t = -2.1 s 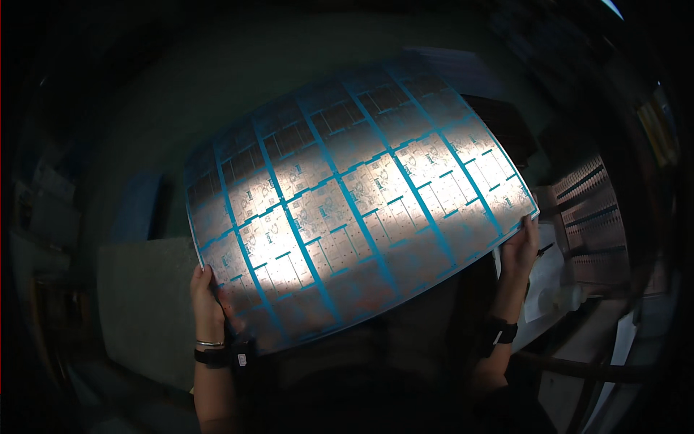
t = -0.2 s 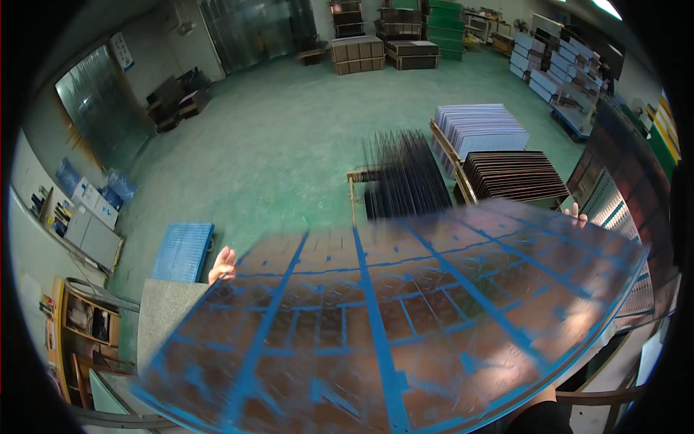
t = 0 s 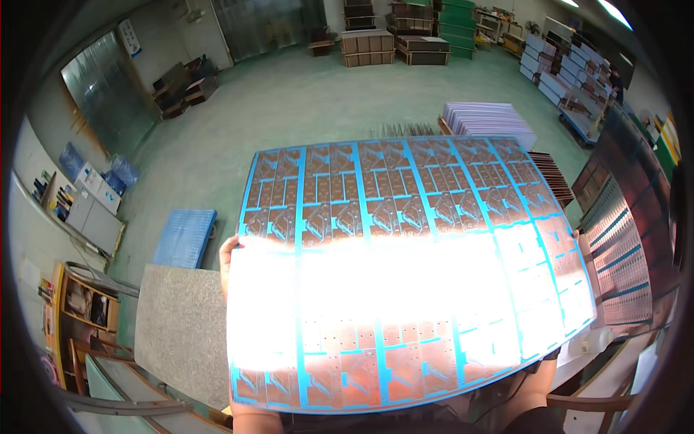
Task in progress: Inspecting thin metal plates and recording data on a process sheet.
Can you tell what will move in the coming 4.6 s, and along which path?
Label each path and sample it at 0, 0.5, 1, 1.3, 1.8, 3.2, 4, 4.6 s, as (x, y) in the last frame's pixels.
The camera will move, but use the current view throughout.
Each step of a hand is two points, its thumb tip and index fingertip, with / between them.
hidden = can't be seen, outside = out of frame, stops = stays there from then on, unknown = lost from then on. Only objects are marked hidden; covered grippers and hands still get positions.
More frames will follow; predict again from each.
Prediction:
copper plate with blue grid pattern: (396, 255) (371, 245) (389, 201) (400, 220) (394, 209) (413, 243) (401, 228) (409, 224)
left hand: (218, 274)/(225, 266) (265, 282)/(281, 277) (311, 288)/(312, 261) (288, 292)/(297, 270) (235, 273)/(269, 254) (289, 300)/(292, 279) (264, 293)/(276, 298) (265, 299)/(273, 306)
right hand: (564, 198)/(565, 182) (539, 269)/(527, 256) (536, 259)/(521, 243) (561, 259)/(535, 245) (516, 271)/(512, 251) (548, 262)/(540, 249) (541, 289)/(533, 277) (538, 299)/(527, 283)

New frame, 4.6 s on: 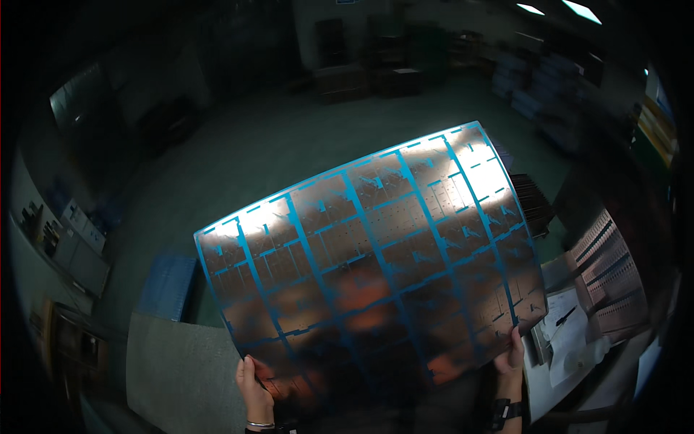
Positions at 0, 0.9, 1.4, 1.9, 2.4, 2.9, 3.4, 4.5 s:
copper plate with blue grid pattern: (380, 277) (385, 273) (383, 276) (380, 275) (382, 278) (376, 280) (384, 285) (390, 327)
left hand: (247, 356)/(254, 362) (228, 366)/(237, 370) (228, 361)/(243, 367) (232, 368)/(239, 371) (231, 368)/(242, 372) (238, 369)/(250, 369) (250, 378)/(253, 371) (223, 321)/(216, 297)
right hand: (520, 327)/(507, 314) (499, 338)/(501, 326) (497, 339)/(500, 329) (496, 338)/(499, 330) (496, 339)/(498, 329) (492, 330)/(492, 308) (488, 323)/(482, 306) (579, 237)/(576, 218)

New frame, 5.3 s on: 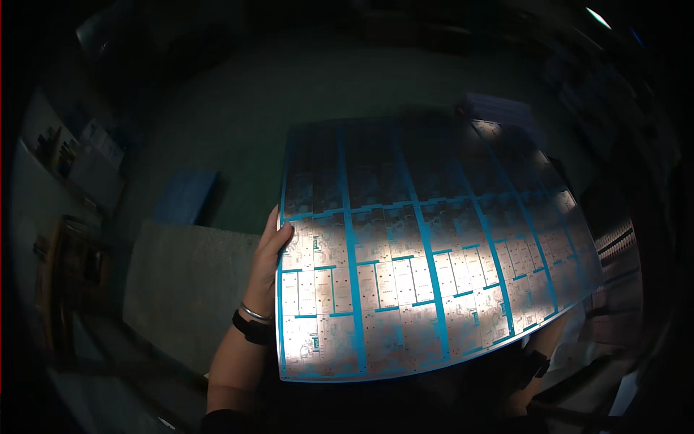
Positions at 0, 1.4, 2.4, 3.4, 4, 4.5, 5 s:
copper plate with blue grid pattern: (423, 233) (446, 132) (457, 178) (469, 174) (469, 167) (471, 166) (442, 148)
left hand: (290, 225)/(296, 202) (336, 234)/(347, 228) (341, 237)/(345, 249) (349, 263)/(352, 268) (339, 271)/(343, 279) (336, 274)/(340, 282) (296, 254)/(307, 261)
right hand: (552, 373)/(552, 357) (534, 195)/(533, 177) (570, 246)/(560, 249) (564, 264)/(559, 261) (557, 269)/(548, 267) (555, 274)/(546, 277) (546, 268)/(536, 270)

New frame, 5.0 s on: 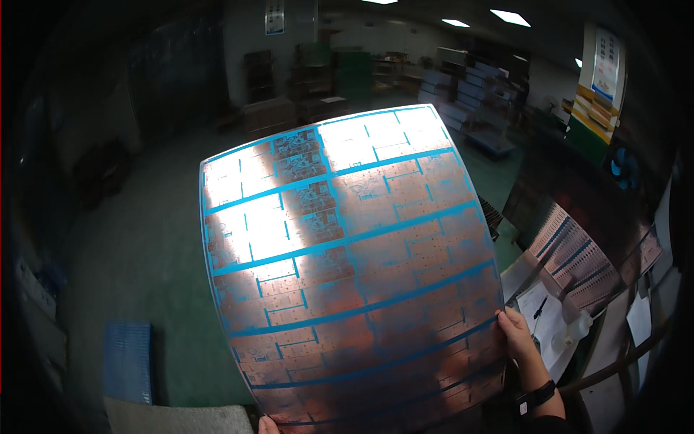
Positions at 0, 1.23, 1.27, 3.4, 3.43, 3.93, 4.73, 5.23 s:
copper plate with blue grid pattern: (352, 266) (367, 269) (367, 271) (366, 313) (366, 316) (363, 341) stops
left hand: (265, 417)/(278, 418) (259, 433)/outside (262, 433)/outside (251, 427)/(260, 427) (248, 427)/(258, 425) (236, 410)/(248, 410) (242, 413)/(254, 411) (244, 409)/(256, 411)
right hand: (501, 313)/(492, 318) (516, 329)/(504, 334) (515, 327)/(504, 333) (491, 322)/(477, 327) (489, 322)/(474, 326) (455, 315)/(441, 308) (445, 311)/(433, 309) (444, 309)/(431, 308)

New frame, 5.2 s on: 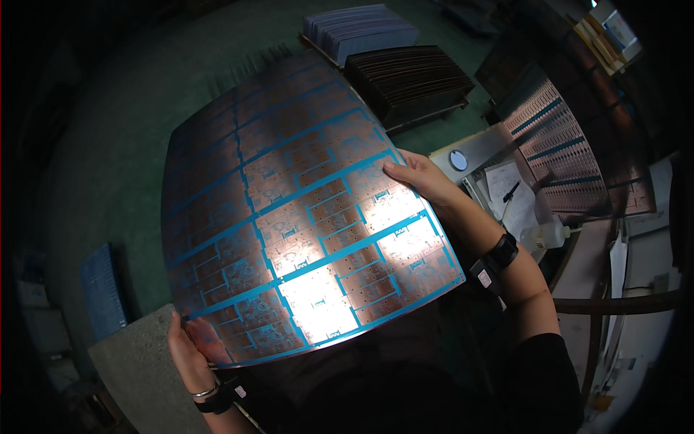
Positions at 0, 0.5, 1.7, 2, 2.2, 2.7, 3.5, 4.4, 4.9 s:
copper plate with blue grid pattern: (282, 212) (269, 158) (227, 166) (228, 162) (228, 160) (225, 162) hidden hidden hidden
left hand: (172, 311)/(185, 310) (199, 270)/(198, 262) (197, 270)/(202, 262) unknown
right hand: (386, 162)/(371, 161) (358, 97)/(345, 93) (263, 165)/(257, 150) (261, 148)/(256, 128) (254, 145)/(252, 123) (237, 164)/(236, 140) (405, 249)/(397, 234) (627, 107)/(629, 100) (627, 114)/(633, 108)

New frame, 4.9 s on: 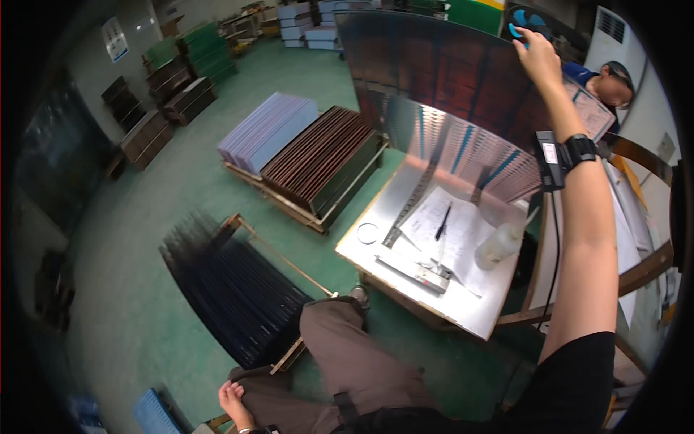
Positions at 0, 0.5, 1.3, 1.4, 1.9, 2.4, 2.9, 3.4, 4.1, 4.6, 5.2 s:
thin stack of copper plates with blue grid: (461, 87) (457, 79) (463, 67) (468, 65) (461, 63) (457, 18) outside (114, 206) (191, 337) (175, 374) (176, 385)
left hand: (228, 385)/(230, 380) (233, 378)/(236, 374) (242, 360)/(244, 356) (242, 359)/(245, 356) (241, 360)/(244, 356) (240, 357)/(244, 353) (226, 344)/(228, 336) (124, 370)/(125, 336) outside outside outside
right hand: (522, 39)/(523, 26) (525, 42)/(526, 35) (503, 51)/(513, 49) (504, 50)/(514, 49) (522, 38)/(537, 42) outside unknown

